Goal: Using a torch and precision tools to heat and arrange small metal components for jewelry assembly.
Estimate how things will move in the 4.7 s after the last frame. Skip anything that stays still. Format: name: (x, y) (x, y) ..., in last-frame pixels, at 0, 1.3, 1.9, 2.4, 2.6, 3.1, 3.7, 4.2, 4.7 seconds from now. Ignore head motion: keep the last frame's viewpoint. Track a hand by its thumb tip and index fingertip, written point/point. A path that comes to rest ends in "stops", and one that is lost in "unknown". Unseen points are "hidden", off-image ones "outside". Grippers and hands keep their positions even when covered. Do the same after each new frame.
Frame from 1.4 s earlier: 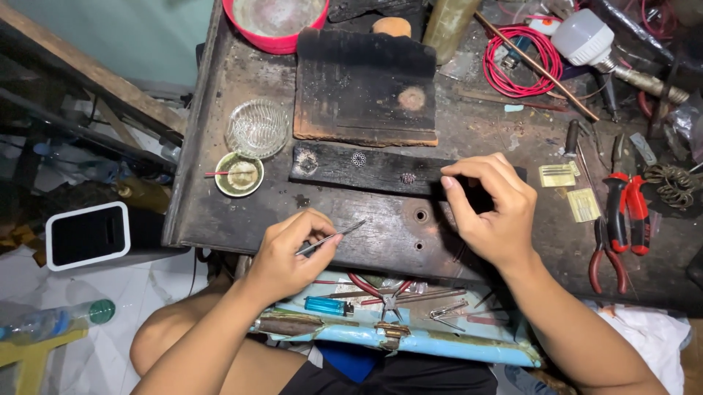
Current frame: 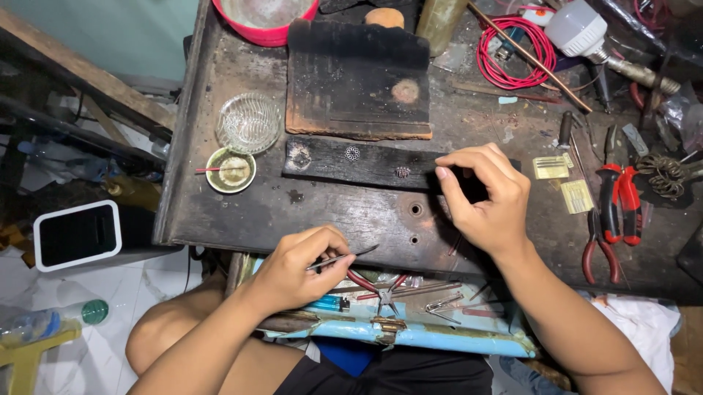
metal tweezers: (342, 258) (372, 256) (365, 253) (369, 253) (370, 254) (364, 250) (343, 247) (331, 245) (317, 237)
left hand: (348, 258)/(345, 257) (373, 270)/(377, 284) (365, 264)/(372, 283) (369, 262)/(373, 280) (369, 264)/(374, 281) (366, 262)/(369, 281) (346, 256)/(345, 250) (336, 243)/(332, 240) (336, 239)/(334, 235)
right hand: (441, 164)/(438, 164) (460, 160)/(457, 164) (459, 160)/(456, 163) (459, 159)/(456, 163) (459, 159)/(456, 162) (459, 158)/(456, 162) (460, 159)/(457, 163) (453, 159)/(450, 159) (450, 159)/(447, 160)

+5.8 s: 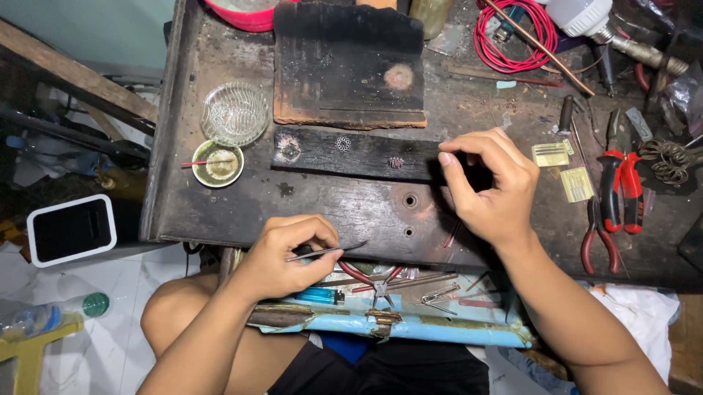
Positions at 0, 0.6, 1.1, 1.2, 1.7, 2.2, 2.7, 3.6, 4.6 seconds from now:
metal tweezers: (326, 251) (329, 251) (327, 250) (326, 243) (346, 174) (327, 165) (328, 185) (300, 197) (306, 166)
left hand: (337, 252)/(334, 249) (338, 252)/(337, 250) (339, 249)/(336, 248) (342, 241)/(337, 241) (366, 171)/(360, 170) (347, 160)/(339, 158) (350, 178)/(345, 182) (330, 191)/(328, 190) (318, 160)/(311, 164)
right hand: (445, 148)/(442, 149) (444, 148)/(443, 150) (442, 149)/(441, 150) (442, 151)/(441, 151) (380, 229)/(381, 210) (373, 225)/(373, 206) (414, 196)/(414, 209) (484, 151)/(467, 196) (568, 167)/(498, 177)

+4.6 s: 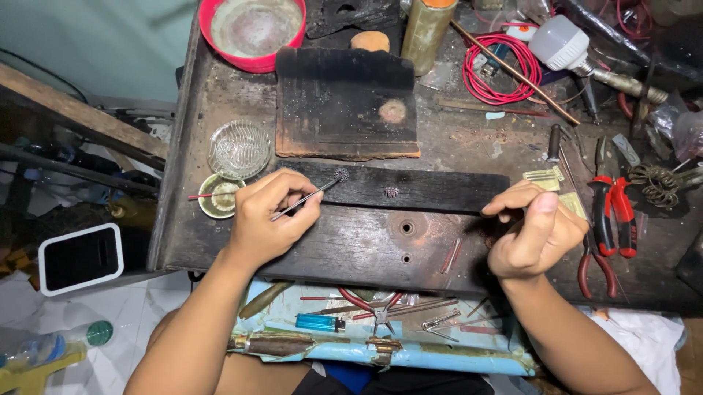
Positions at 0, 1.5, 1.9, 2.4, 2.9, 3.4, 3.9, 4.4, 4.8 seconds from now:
metal tweezers: (305, 199) (307, 207) (307, 206) (309, 206) (328, 170) (344, 164) (333, 267) (336, 261) (336, 260)
small silver filigree ring: (342, 174) (340, 180) (340, 179) (341, 180) (355, 142) (367, 142) stops
left hand: (316, 193)/(310, 197) (319, 202)/(311, 205) (320, 202)/(310, 204) (321, 201)/(314, 205) (339, 163)/(334, 168) (357, 155)/(351, 160) (348, 268)/(340, 266) (347, 261)/(341, 260) (348, 261)/(340, 260)
right hand: (550, 198)/(487, 207) (541, 197)/(484, 208) (540, 196)/(483, 209) (539, 196)/(483, 208) (548, 195)/(486, 213) (542, 194)/(481, 218) (539, 199)/(481, 211) (530, 199)/(478, 211) (529, 198)/(477, 211)

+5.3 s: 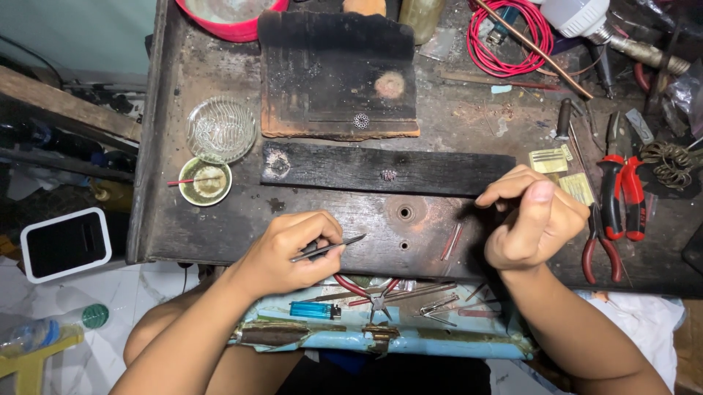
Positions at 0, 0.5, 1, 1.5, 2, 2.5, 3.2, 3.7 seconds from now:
metal tweezers: (328, 248) (337, 193) (352, 178) stops
left hand: (342, 249)/(334, 248) (352, 189)/(345, 189) (370, 174)/(358, 176) stops
right hand: (544, 184)/(482, 196) (370, 254)/(375, 213) (351, 260)/(371, 193) (352, 260)/(370, 195) stops

